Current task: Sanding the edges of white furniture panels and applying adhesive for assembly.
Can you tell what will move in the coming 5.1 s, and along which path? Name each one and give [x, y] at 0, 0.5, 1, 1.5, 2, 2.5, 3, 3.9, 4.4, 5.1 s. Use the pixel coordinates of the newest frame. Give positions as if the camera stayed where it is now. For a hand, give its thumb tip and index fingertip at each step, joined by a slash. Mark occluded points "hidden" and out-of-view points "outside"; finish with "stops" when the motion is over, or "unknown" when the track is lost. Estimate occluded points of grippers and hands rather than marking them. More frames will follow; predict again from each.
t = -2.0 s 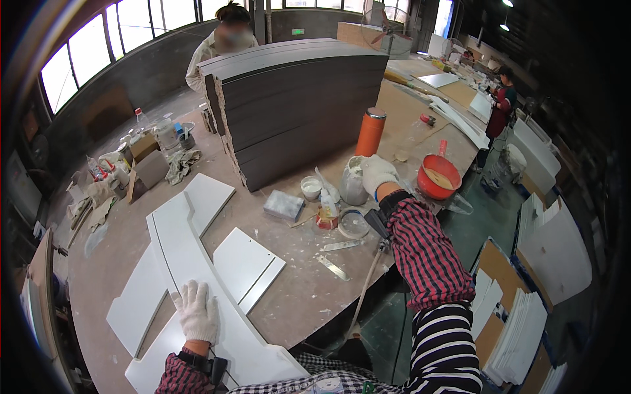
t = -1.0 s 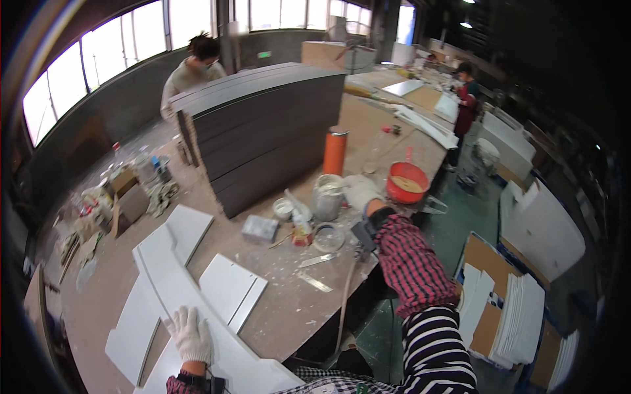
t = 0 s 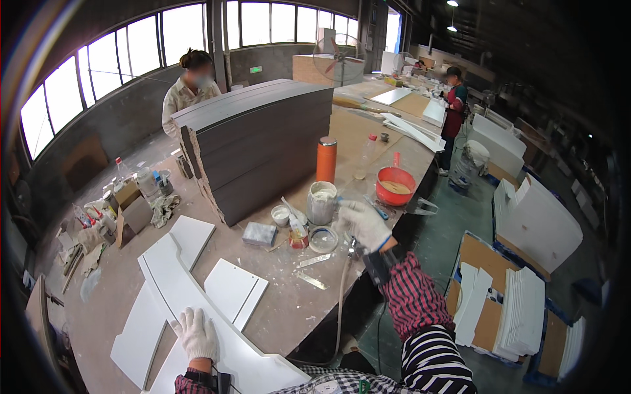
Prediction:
small metal putty blade: [339, 201] [296, 350] [278, 357] [305, 344] [292, 355] [296, 356] [297, 359] [285, 354] [306, 365] [306, 354]
left hand: [211, 325]/[199, 312] [222, 343]/[206, 327] [223, 356]/[207, 341] [235, 365]/[214, 351] [237, 369]/[216, 354] stops
right hand: [343, 209]/[338, 206] [305, 350]/[298, 351] [284, 362]/[279, 361] [315, 353]/[305, 343] [308, 356]/[291, 351] [314, 356]/[298, 353] [315, 359]/[299, 356] [306, 352]/[288, 349] [327, 361]/[305, 361] [323, 356]/[303, 351]

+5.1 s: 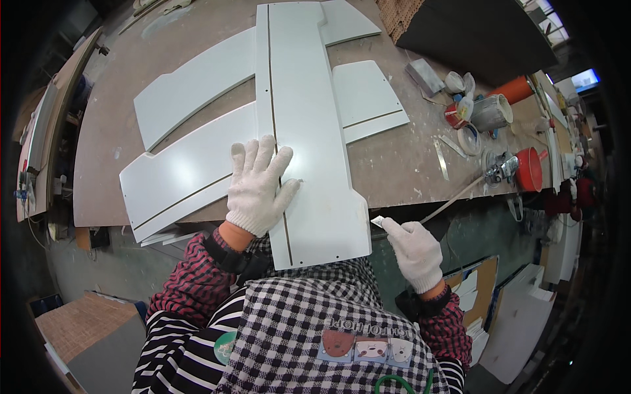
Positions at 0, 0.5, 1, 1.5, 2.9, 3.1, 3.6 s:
small metal putty blade: [381, 223] [372, 224] [367, 223] [368, 210] [368, 215] [376, 228] [366, 226]
right hand: [391, 238]/[382, 218] [395, 240]/[375, 221] [390, 241]/[370, 222] [383, 227]/[373, 208] [381, 230]/[370, 214] [391, 240]/[378, 222] [389, 245]/[369, 226]

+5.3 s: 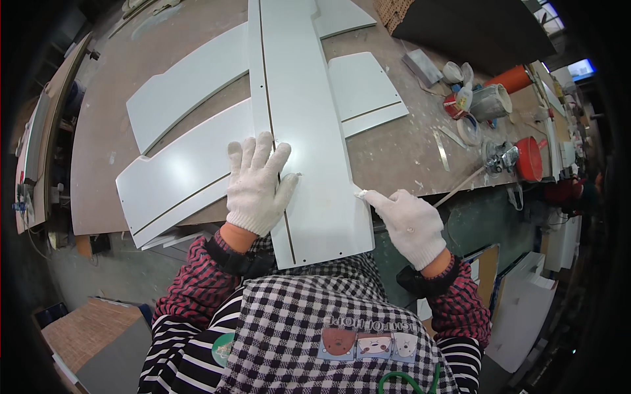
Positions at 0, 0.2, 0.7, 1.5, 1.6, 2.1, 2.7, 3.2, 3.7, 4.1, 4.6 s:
small metal putty blade: [364, 195] [366, 209] [384, 223] [393, 207] [395, 191] [370, 183] [371, 210] [370, 200] [426, 141] stops
left hand: [290, 178]/[282, 149] [288, 179]/[280, 148] [288, 178]/[280, 147] [285, 176]/[277, 147] [284, 175]/[277, 146] [280, 177]/[275, 150] [271, 174]/[269, 148] [268, 174]/[268, 149] [290, 176]/[287, 155] [291, 176]/[287, 155] [295, 198]/[299, 184]
right hand: [389, 213]/[371, 194] [391, 228]/[370, 209] [396, 239]/[385, 222] [399, 218]/[391, 207] [395, 202]/[387, 192] [370, 192]/[373, 182] [371, 219]/[362, 212] [373, 213]/[368, 195] [428, 153]/[436, 138] [394, 229]/[390, 227] [358, 232]/[353, 210]

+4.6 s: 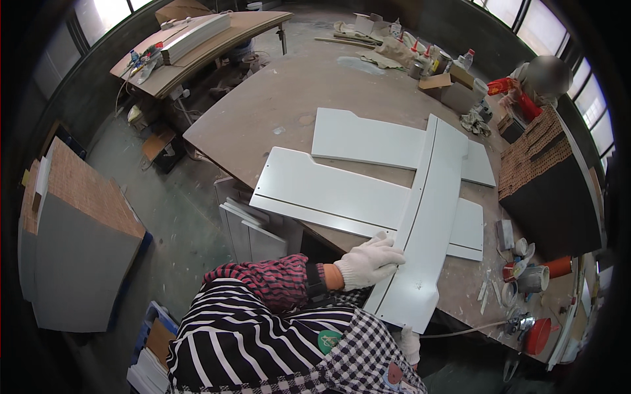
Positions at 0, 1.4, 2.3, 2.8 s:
white notched panel with groove: [428, 225] [392, 152] [399, 135] [399, 135]
white notched panel with groove: [373, 205] [373, 205] [394, 211] [359, 238]
left hand: [392, 269]/[398, 262] [379, 155]/[380, 158] [408, 218]/[415, 201] [324, 215]/[335, 194]
right hand: [398, 322]/[402, 307] [411, 306]/[402, 291] [405, 313]/[398, 306] [429, 319]/[429, 311]

